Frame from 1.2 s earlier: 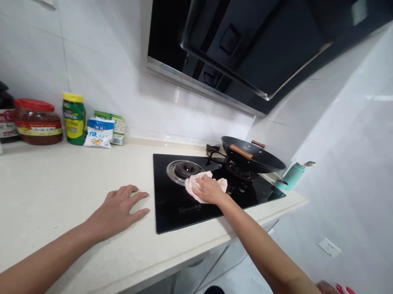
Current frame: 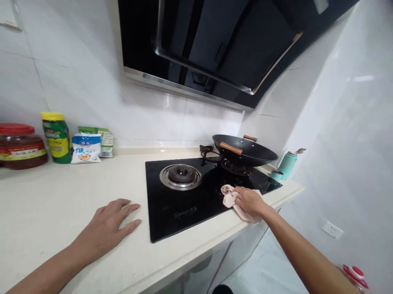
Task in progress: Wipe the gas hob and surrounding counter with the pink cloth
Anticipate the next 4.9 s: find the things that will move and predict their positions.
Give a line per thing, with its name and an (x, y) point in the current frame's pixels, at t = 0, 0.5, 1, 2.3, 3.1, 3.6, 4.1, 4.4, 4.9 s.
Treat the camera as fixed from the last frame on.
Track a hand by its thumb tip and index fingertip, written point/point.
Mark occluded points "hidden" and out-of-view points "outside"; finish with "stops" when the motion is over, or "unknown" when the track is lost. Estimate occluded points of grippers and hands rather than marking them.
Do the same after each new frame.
pink cloth: (239, 203) (241, 193) (233, 185) (205, 188) (216, 203) (253, 192) (242, 180) (237, 179) (206, 170)
right hand: (237, 197)/(235, 196) (234, 188)/(231, 185) (223, 178)/(226, 178) (190, 188)/(192, 187) (211, 204)/(215, 199) (252, 188)/(252, 185) (236, 175)/(235, 173) (232, 177)/(227, 173) (199, 170)/(201, 165)

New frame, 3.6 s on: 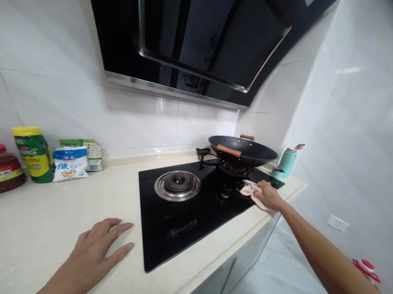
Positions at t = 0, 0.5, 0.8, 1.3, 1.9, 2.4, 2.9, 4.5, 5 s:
pink cloth: (257, 195) (244, 183) (238, 183) (205, 175) (157, 173) (142, 190) (160, 205) hidden (176, 171)
left hand: (127, 245)/(131, 227) (130, 245)/(132, 227) (129, 246)/(132, 228) (129, 249)/(133, 229) (128, 254)/(134, 234) (129, 251)/(134, 232) (125, 253)/(131, 235) (130, 250)/(135, 232) (128, 252)/(135, 233)
right hand: (256, 192)/(255, 188) (237, 179)/(235, 176) (233, 182)/(228, 177) (198, 176)/(200, 171) (156, 174)/(159, 169) (136, 193)/(138, 186) (157, 210)/(155, 204) unknown

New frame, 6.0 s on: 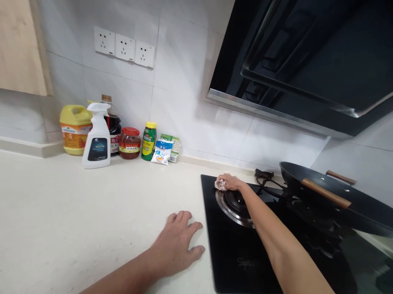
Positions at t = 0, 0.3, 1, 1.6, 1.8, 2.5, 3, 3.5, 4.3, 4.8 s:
pink cloth: (221, 184) (220, 185) (230, 212) outside outside outside hidden hidden outside outside
left hand: (200, 248)/(203, 230) (201, 246)/(204, 229) (199, 245)/(201, 229) (202, 241)/(200, 225) (200, 237)/(200, 222) outside outside outside outside outside
right hand: (224, 188)/(217, 183) (220, 191)/(213, 187) (231, 230)/(223, 226) outside outside outside unknown

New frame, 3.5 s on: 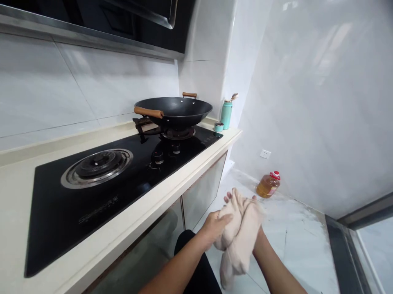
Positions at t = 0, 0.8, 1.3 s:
pink cloth: (238, 234) (232, 220) (229, 218)
left hand: (233, 216)/(233, 216) (227, 201)/(228, 201) (215, 212)/(205, 199)

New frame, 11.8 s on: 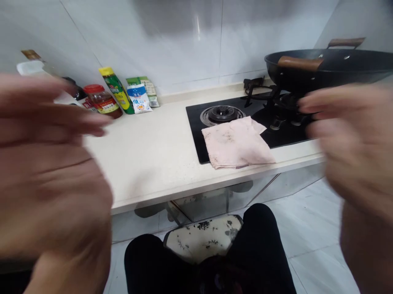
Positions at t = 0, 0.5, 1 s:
pink cloth: (237, 144) (239, 137) (259, 112)

